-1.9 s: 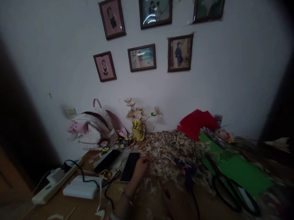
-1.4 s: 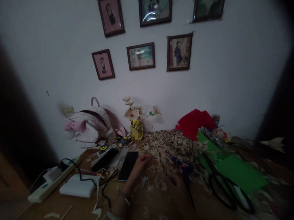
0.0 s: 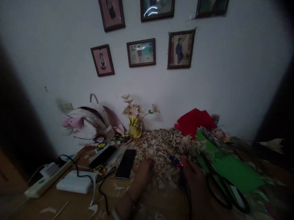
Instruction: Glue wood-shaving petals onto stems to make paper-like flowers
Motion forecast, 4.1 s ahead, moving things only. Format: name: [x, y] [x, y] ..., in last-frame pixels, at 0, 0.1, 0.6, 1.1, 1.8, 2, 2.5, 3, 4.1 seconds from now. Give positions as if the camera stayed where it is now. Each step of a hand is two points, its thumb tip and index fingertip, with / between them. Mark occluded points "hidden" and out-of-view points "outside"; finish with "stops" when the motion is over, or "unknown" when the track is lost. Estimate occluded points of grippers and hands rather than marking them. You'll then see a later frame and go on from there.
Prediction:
wood-shaving flower on a dark stem: [185, 145] [187, 145] [178, 145] [167, 149] [153, 160] [151, 159] [155, 160] [155, 159] [153, 161]
pale wood-shaving petal: [154, 161] [155, 159] [163, 155] [162, 158] [148, 162] [149, 163] [143, 160] [146, 163] [147, 163]
left hand: [151, 168]/[155, 166] [152, 165]/[156, 162] [161, 158]/[163, 158] [162, 162]/[162, 161] [149, 163]/[147, 165] [145, 163]/[145, 163] [145, 161]/[143, 163] [146, 159]/[145, 166] [149, 162]/[147, 163]

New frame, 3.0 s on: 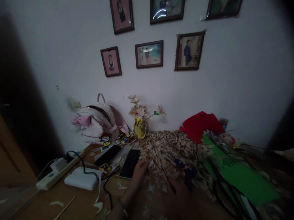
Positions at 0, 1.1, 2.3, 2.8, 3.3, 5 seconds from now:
left hand: [151, 160]/[149, 167] [153, 163]/[152, 164] [152, 163]/[149, 164] [153, 164]/[149, 165] [153, 162]/[151, 162] [153, 162]/[153, 162]
right hand: [167, 180]/[163, 184] [167, 179]/[162, 177] [169, 178]/[165, 176] stops

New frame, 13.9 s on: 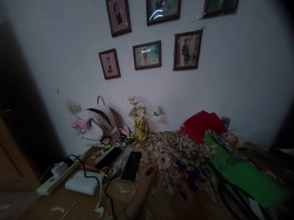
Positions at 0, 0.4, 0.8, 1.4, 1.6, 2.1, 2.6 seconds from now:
left hand: [159, 169]/[157, 170] [156, 167]/[156, 167] [154, 167]/[152, 162] [155, 166]/[154, 160] [155, 166]/[152, 159] [153, 163]/[153, 160] [153, 165]/[153, 161]

